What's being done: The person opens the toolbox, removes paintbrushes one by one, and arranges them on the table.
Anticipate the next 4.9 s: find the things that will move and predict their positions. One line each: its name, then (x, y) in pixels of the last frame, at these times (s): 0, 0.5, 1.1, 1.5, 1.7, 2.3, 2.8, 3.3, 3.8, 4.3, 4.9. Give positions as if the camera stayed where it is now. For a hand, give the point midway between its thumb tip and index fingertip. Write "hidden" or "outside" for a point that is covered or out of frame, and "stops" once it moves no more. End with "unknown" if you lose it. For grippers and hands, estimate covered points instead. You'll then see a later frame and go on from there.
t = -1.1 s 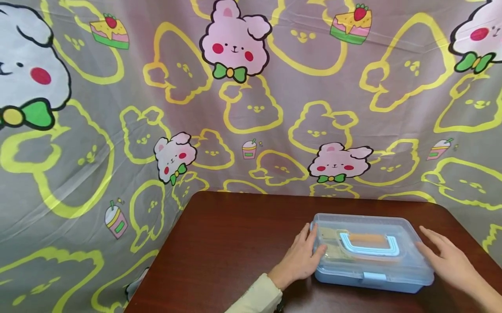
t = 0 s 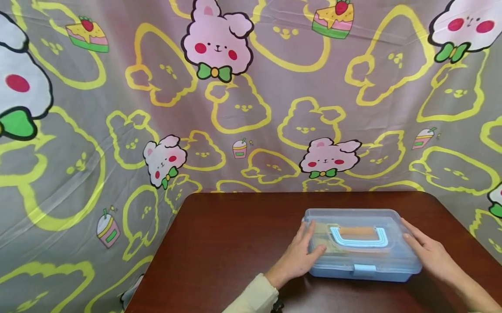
blue plastic toolbox with clear lid: (360, 244) (353, 246) (341, 250) (333, 251) (328, 252) (313, 250) (303, 252) (296, 253) (291, 254) stops
right hand: (404, 226) (396, 228) (382, 235) (373, 237) (367, 238) (352, 238) (342, 240) (334, 241) (328, 242) (328, 239) (335, 243)

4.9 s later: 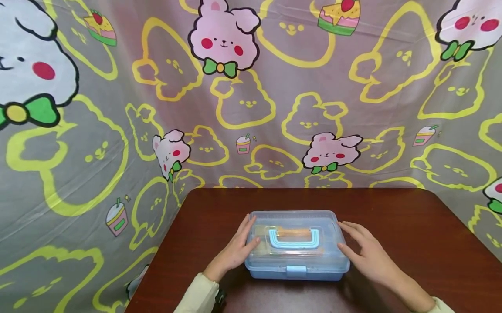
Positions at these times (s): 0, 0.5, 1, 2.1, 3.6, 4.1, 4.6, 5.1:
right hand: (337, 235) (340, 268) (315, 285) (301, 278) (301, 278) stops

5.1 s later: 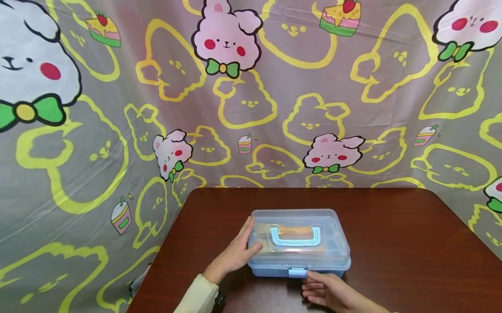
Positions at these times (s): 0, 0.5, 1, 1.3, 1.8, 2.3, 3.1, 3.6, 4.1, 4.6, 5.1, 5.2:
right hand: (304, 279) (305, 281) (305, 283) (309, 283) (320, 288) (338, 264) (342, 246) (342, 245) (340, 250) stops

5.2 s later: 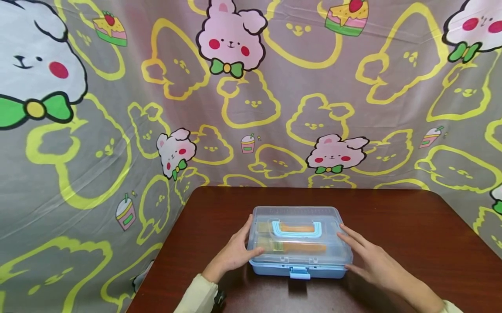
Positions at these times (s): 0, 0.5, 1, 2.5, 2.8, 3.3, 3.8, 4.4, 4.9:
left hand: (258, 231) (258, 235) (263, 246) stops
right hand: (339, 252) (344, 242) (345, 232) (343, 198) (343, 193) (342, 191) (342, 194) stops

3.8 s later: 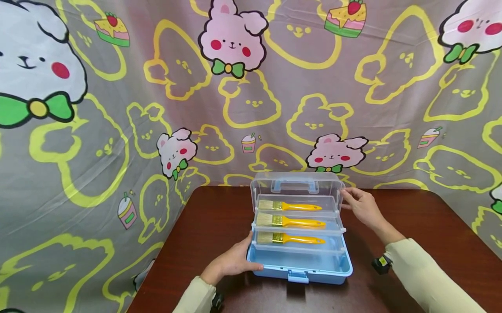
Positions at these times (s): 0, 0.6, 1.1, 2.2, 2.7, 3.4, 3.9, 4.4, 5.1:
right hand: (341, 192) (339, 192) (337, 193) (335, 200) (333, 205) (332, 209) (340, 210) (338, 216) (315, 224)

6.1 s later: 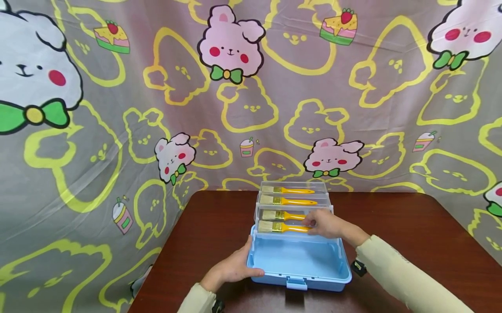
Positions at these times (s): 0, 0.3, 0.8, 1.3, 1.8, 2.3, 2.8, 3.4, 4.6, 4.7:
yellow-handled paintbrush: (289, 228) (289, 228) (288, 228) (291, 227) (295, 217) (310, 214) (343, 201) (366, 205) (364, 227) (363, 228)
right hand: (305, 232) (303, 232) (302, 232) (305, 232) (311, 226) (330, 224) (362, 215) (383, 223) (379, 240) (378, 241)

